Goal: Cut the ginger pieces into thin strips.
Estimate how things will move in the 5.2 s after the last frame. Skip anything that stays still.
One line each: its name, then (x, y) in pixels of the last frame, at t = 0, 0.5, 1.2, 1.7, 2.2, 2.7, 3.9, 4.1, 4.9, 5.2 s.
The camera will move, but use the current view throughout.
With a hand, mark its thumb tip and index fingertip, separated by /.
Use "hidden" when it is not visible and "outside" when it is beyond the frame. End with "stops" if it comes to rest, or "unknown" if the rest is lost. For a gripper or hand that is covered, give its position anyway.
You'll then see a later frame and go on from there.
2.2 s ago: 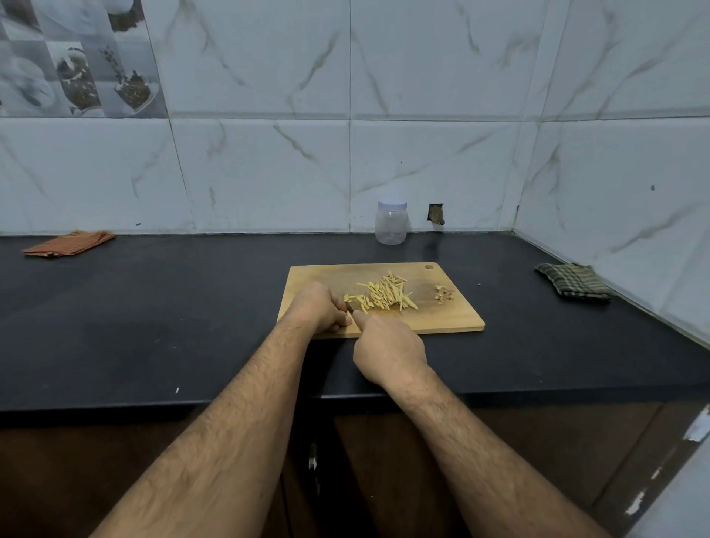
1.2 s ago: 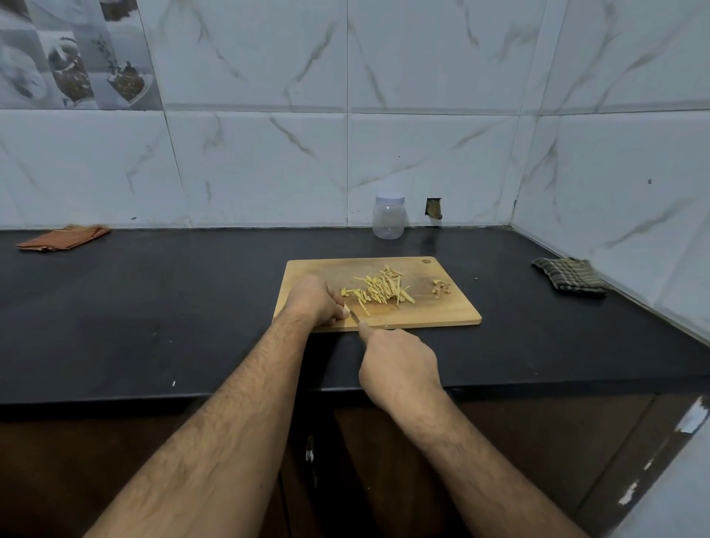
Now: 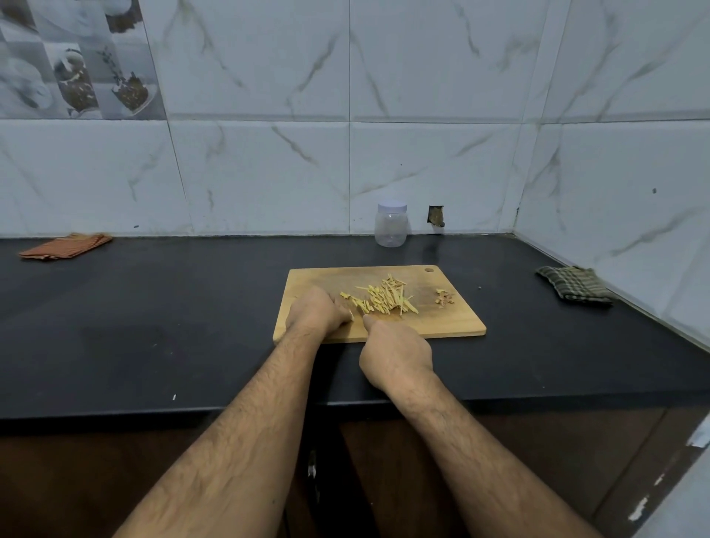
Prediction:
small knife with yellow handle: (362, 315) (354, 311) (352, 313) (364, 322) (353, 316) (366, 324) (364, 316) (363, 315) (366, 315) (378, 315)
peeled ginger slice: hidden hidden hidden hidden hidden hidden (329, 308) (329, 308) (329, 308) (349, 320)
left hand: (347, 314)/(341, 319) (343, 309)/(341, 318) (343, 314)/(342, 320) (349, 315)/(345, 318) (344, 312)/(342, 317) (344, 311)/(340, 319) (318, 297)/(318, 289) (315, 299)/(322, 285) (322, 281)/(327, 277) (352, 310)/(344, 299)
right hand: (379, 343)/(361, 318) (371, 342)/(355, 310) (366, 337)/(350, 306) (388, 352)/(366, 314) (369, 347)/(352, 314) (388, 355)/(368, 319) (375, 331)/(362, 300) (374, 331)/(362, 304) (378, 335)/(363, 300) (391, 334)/(372, 298)

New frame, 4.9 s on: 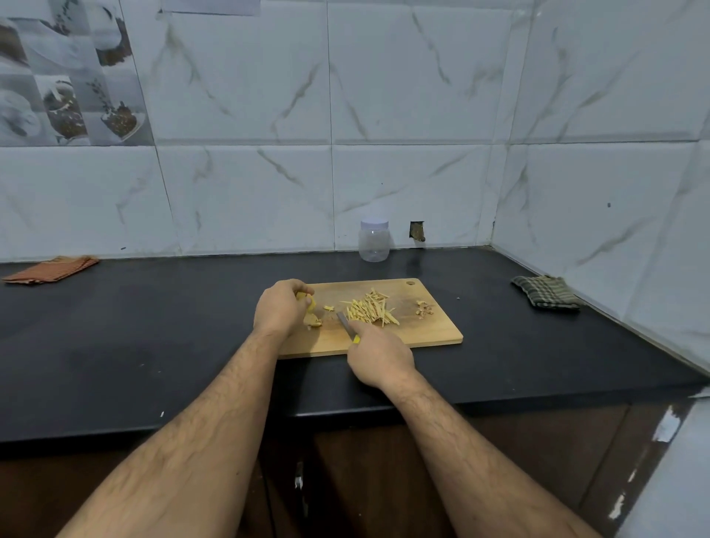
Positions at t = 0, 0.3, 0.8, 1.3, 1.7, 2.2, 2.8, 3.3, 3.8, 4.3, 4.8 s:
small knife with yellow handle: (348, 327) (359, 328) (351, 332) (344, 330) (343, 330) (348, 341) (341, 328) (338, 330) (347, 335) (338, 328) (334, 328)
peeled ginger slice: (313, 322) (334, 333) (337, 335) (340, 336) (340, 335) (344, 336) (339, 333) stops
left hand: (307, 296)/(312, 292) (336, 323)/(328, 313) (332, 328)/(331, 324) (336, 336)/(342, 335) (337, 333)/(340, 333) (337, 333)/(338, 333) (338, 335)/(336, 338) (336, 335)/(335, 340) (335, 328)/(336, 331) (329, 328)/(336, 329) (329, 327)/(335, 330)
right hand: (360, 346)/(345, 313) (373, 345)/(354, 311) (367, 347)/(348, 314) (360, 356)/(341, 333) (360, 355)/(341, 325) (370, 377)/(348, 346) (358, 357)/(341, 323) (352, 358)/(333, 329) (363, 365)/(349, 334) (355, 353)/(340, 318) (349, 352)/(332, 329)

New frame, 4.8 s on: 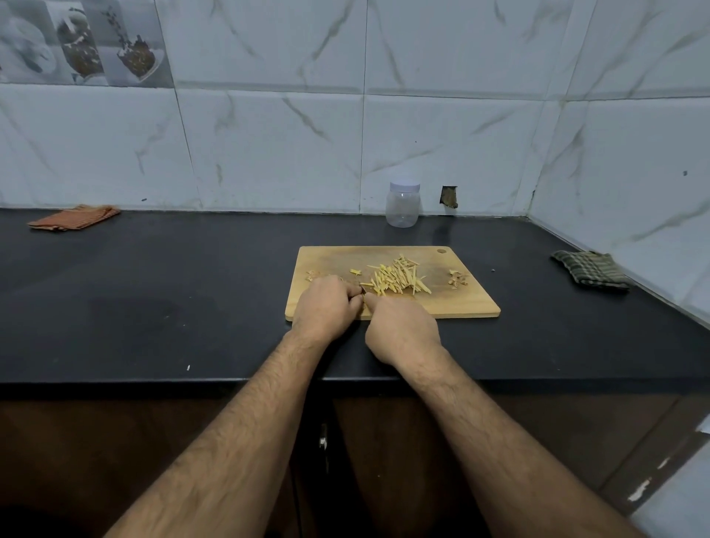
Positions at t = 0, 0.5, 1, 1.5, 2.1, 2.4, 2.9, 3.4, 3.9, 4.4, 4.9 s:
right hand: (381, 320)/(362, 294) (394, 333)/(374, 298) (384, 321)/(368, 286) (379, 317)/(363, 289) (392, 330)/(374, 295) (386, 320)/(370, 282) (380, 319)/(364, 282) (377, 322)/(360, 291) (393, 343)/(371, 301) (381, 320)/(366, 282) (380, 318)/(366, 281)

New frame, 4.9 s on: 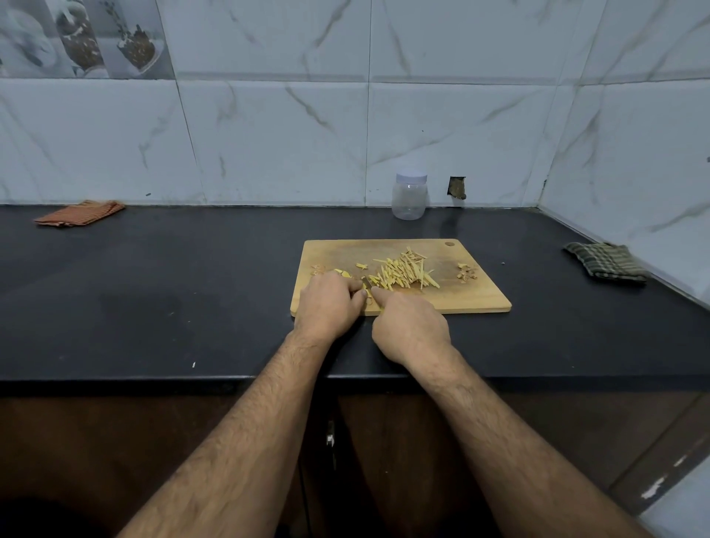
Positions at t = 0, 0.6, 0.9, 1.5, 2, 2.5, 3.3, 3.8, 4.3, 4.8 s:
left hand: (361, 290)/(363, 286) (359, 290)/(363, 283) (358, 288)/(363, 281) (359, 288)/(362, 286) (360, 291)/(361, 302) (354, 295)/(365, 297) (353, 293)/(358, 295) (354, 293)/(359, 292) (355, 292)/(362, 292) (355, 295)/(358, 303)
right hand: (387, 313)/(373, 276) (386, 312)/(372, 276) (383, 311)/(366, 279) (392, 331)/(372, 293) (392, 317)/(377, 279) (384, 313)/(367, 281) (389, 328)/(369, 293) (396, 331)/(374, 291) (384, 315)/(367, 284) (383, 314)/(367, 282)

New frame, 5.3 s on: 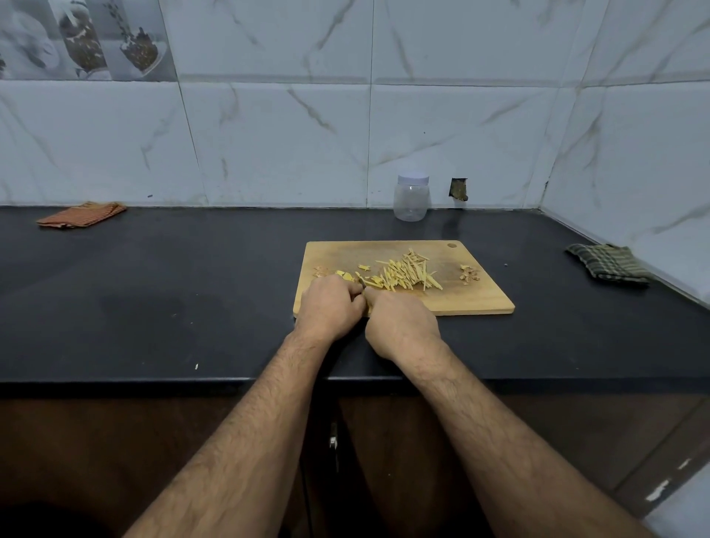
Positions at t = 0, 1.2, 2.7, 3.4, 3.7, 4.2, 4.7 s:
small knife with yellow handle: (365, 287) (369, 289) (372, 286) (368, 289) (373, 302) (378, 299) (367, 287)
left hand: (360, 295)/(367, 303) (358, 298)/(365, 305) (359, 294)/(365, 292) stops
right hand: (381, 315)/(364, 287) (386, 317)/(370, 290) (390, 315)/(375, 280) (387, 321)/(365, 288) (399, 344)/(376, 300) (401, 340)/(381, 294) (384, 321)/(371, 281)

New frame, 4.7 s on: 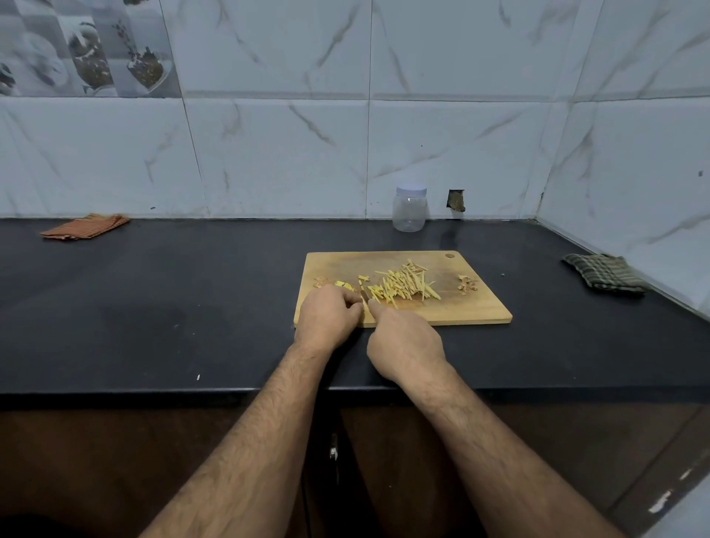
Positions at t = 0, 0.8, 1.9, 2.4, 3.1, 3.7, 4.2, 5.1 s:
small knife with yellow handle: (366, 297) (367, 304) (374, 297) (368, 304) (374, 312) (380, 305) (387, 303) (384, 293)
left hand: (354, 301)/(362, 299) (355, 303)/(362, 302) (355, 301)/(358, 306) (356, 304)/(362, 307) (351, 304)/(354, 310) (359, 303)/(354, 306) (342, 298)/(349, 299) (345, 285)/(351, 288)
right hand: (383, 331)/(370, 291) (384, 333)/(365, 298) (393, 330)/(376, 292) (384, 336)/(364, 302) (399, 349)/(377, 309) (401, 338)/(382, 300) (404, 326)/(385, 298) (389, 311)/(388, 297)

